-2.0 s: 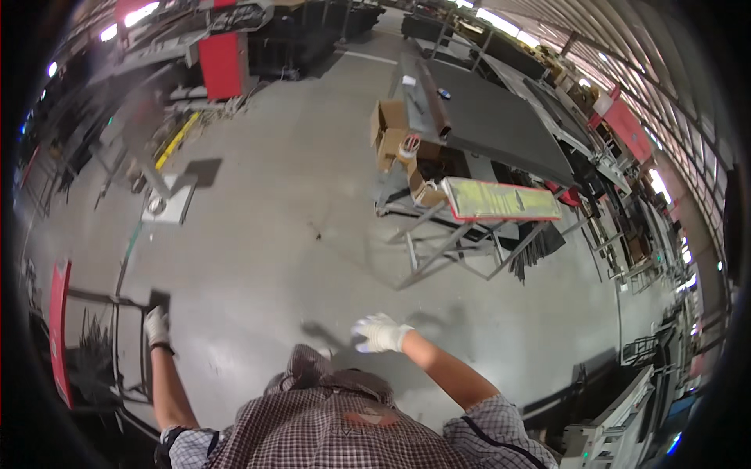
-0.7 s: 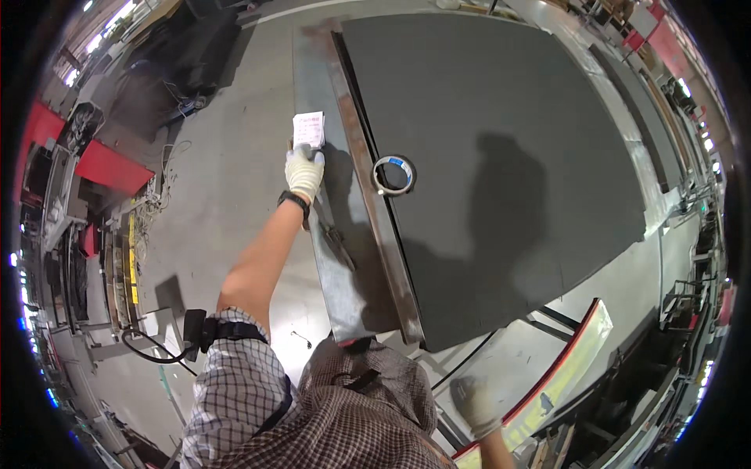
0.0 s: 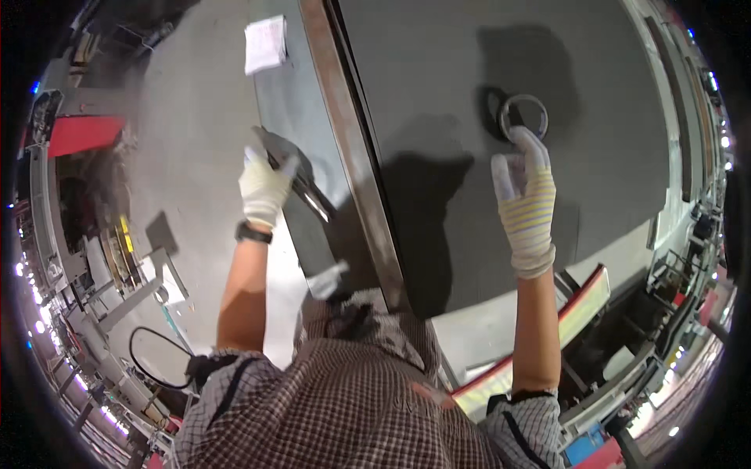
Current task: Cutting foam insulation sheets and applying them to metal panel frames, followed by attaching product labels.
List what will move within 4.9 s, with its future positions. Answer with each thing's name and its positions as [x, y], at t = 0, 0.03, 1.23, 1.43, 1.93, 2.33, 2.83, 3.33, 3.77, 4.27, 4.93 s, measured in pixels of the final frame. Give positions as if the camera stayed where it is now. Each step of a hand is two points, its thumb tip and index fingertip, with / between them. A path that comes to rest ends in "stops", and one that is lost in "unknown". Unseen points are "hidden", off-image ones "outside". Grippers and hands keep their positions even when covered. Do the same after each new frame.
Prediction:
long knife: [296, 178] [284, 168] [469, 257] [480, 234] [499, 388] stops
tape roll with blue core: [523, 118] [518, 105] [533, 332] stops
rusty brown angle bar: [349, 135] [349, 135] [338, 48] [367, 17] [384, 80] stops
bundle of thin black foam strips: [366, 129] [366, 129] [366, 129] [366, 129] [366, 129] [416, 87] [391, 110] [407, 124] [414, 135] [405, 140] [396, 152]
left hand: [304, 171]/[269, 164] [290, 159]/[262, 154] [349, 151]/[335, 117] [371, 104]/[358, 82] [433, 177]/[418, 158] [414, 146]/[400, 143] [402, 194]/[401, 203] [407, 196]/[400, 203] [413, 179]/[404, 176] [396, 159]/[404, 158] [395, 153]/[394, 152]
right hand: [497, 170]/[518, 142] [494, 162]/[513, 134] [452, 293]/[458, 277] [469, 268]/[474, 260] [442, 212]/[478, 179] [398, 236]/[432, 197] [387, 238]/[414, 204] [389, 279]/[423, 243] [388, 301]/[423, 269] [387, 323]/[421, 291] [389, 361]/[417, 334]

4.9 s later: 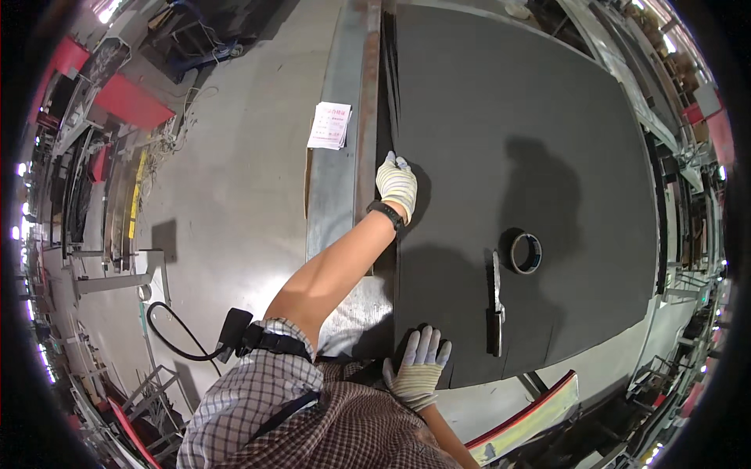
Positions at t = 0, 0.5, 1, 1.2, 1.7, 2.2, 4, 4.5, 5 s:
bundle of thin black foam strips: [393, 150] [373, 155] [377, 176] [388, 218] [371, 200] [368, 187] [375, 193] [372, 195] [379, 214]
left hand: [393, 152]/[391, 150] [367, 129]/[374, 128] [373, 138]/[377, 134] [373, 125]/[377, 125] [373, 104]/[380, 107] [373, 104]/[370, 98] [392, 111]/[379, 106] [390, 78]/[381, 76] [401, 74]/[397, 78]
right hand: [388, 361]/[416, 334] [383, 393]/[410, 367] [387, 429]/[415, 412] [383, 436]/[411, 420] [382, 440]/[409, 425] [385, 445]/[403, 431] unknown

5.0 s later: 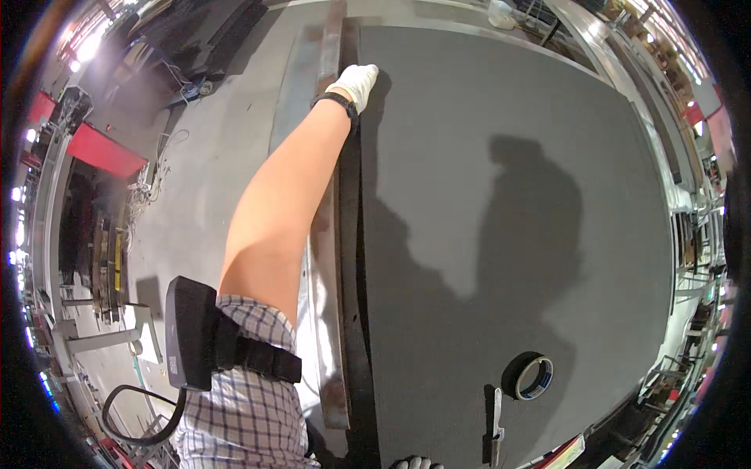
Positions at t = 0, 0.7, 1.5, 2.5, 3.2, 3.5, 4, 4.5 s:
long knife: [498, 431] [498, 431] [498, 431] [484, 421] [469, 436] outside outside outside
bundle of thin black foam strips: [354, 223] [379, 397] stops
left hand: [377, 77]/[374, 82] [383, 95]/[350, 74] [371, 428]/[356, 390] [410, 456]/[407, 447] [421, 444]/[419, 438] outside/[405, 465] [400, 411]/[408, 390] [400, 426]/[410, 405]
right hand: outside/[402, 465] [383, 463]/[412, 446] [414, 465]/[443, 448] [478, 444]/[489, 432] [471, 464]/[480, 454] outside outside outside

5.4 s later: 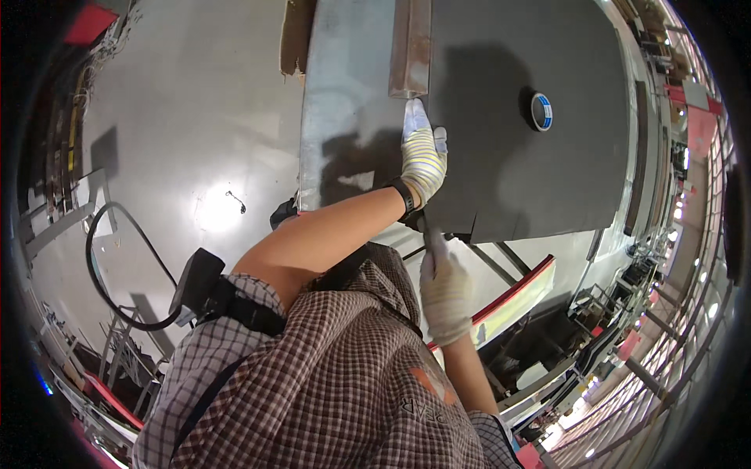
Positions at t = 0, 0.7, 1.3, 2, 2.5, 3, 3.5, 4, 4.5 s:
long knife: [429, 230] [410, 250] [393, 219] [502, 161] stops
rusty brown angle bar: [412, 35] [412, 35] [412, 35] [412, 35] [412, 35] [412, 35] [412, 35] [412, 35] outside
bundle of thin black foam strips: [429, 76] [429, 76] [429, 76] [429, 76] [416, 133] [425, 129] [418, 125] [409, 111] [408, 139]
left hand: [423, 104]/[416, 98] [418, 106]/[419, 103] [429, 116]/[414, 93] [413, 206]/[405, 198] [398, 208]/[394, 207] [416, 204]/[403, 195] [402, 204]/[391, 200] [371, 164]/[365, 127] [387, 82]/[384, 35]
right hand: [428, 254]/[436, 233] [403, 265]/[413, 269] [387, 227]/[399, 225] [461, 240]/[463, 238] [429, 208]/[419, 205] [428, 226]/[395, 216] [421, 231]/[392, 225] [351, 226]/[371, 209] [367, 282]/[371, 272]

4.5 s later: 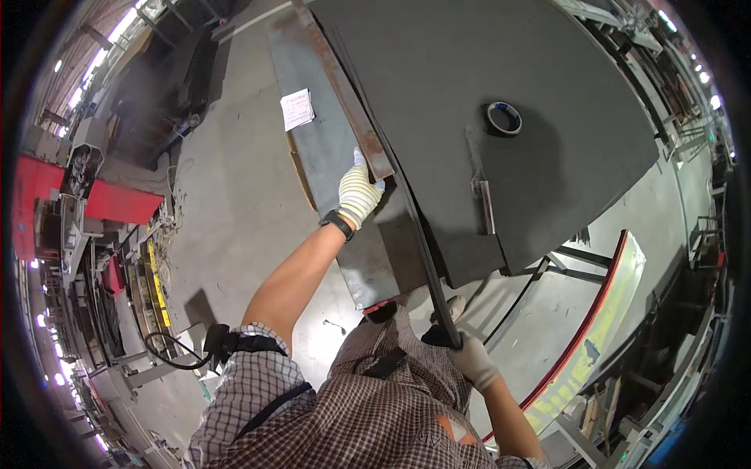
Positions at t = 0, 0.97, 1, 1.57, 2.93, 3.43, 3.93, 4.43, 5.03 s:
long knife: [481, 183] [481, 183] [481, 183] [496, 167] [651, 200] [667, 207] [681, 210] [683, 250] [680, 265]
bundle of thin black foam strips: [413, 217] [624, 332] [630, 325] [662, 329] [630, 283] hidden hidden hidden hidden
left hand: [380, 180]/[355, 147] [458, 180]/[434, 166] [465, 185]/[436, 169] [494, 180]/[484, 169] [657, 220]/[652, 212] [669, 220]/[663, 215] [681, 224]/[680, 221] [668, 261]/[670, 248] [671, 284]/[673, 275]
right hand: [449, 351]/[452, 341] [631, 373]/[628, 356] [656, 359]/[654, 343] [687, 335]/[683, 331] [636, 323]/[631, 325] [634, 200]/[625, 201] [679, 232]/[678, 213] [686, 260]/[686, 249] [683, 278]/[684, 268]

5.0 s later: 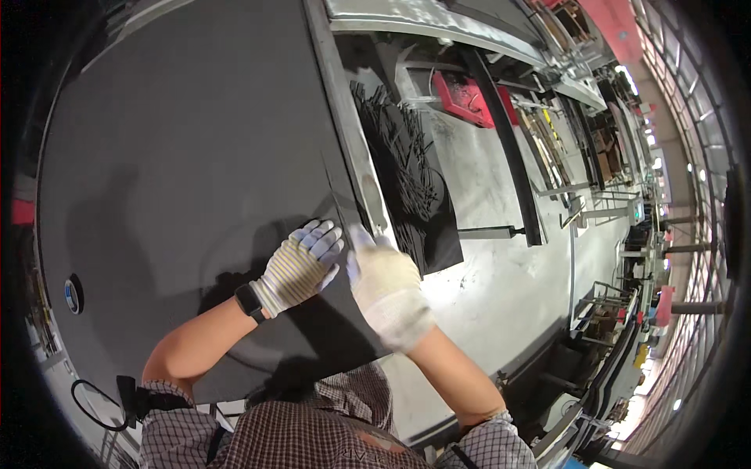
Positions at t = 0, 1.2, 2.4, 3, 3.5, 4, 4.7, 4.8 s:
long knife: [341, 217] [371, 341] [377, 374] [245, 218] stops
wide black foam strip bundle: [333, 158] [333, 158] [333, 158] [341, 170] [338, 201] [332, 209] [328, 187] [333, 213]
gray steel angle bar: [343, 106] [343, 106] [343, 106] [343, 106] [343, 106] [343, 106] [343, 136] [343, 135]
left hand: [333, 268]/[337, 246] [341, 284]/[361, 268] [353, 241]/[364, 221] [348, 247]/[366, 229] [342, 242]/[361, 228] [349, 244]/[364, 227] [418, 323]/[419, 312] [419, 312]/[419, 305]
right hand: [356, 257]/[363, 230] [375, 359]/[380, 352] [365, 378]/[376, 365] [381, 268]/[378, 271] [378, 312]/[380, 293] [391, 370]/[393, 353] [385, 365]/[387, 348] [389, 377]/[388, 364]

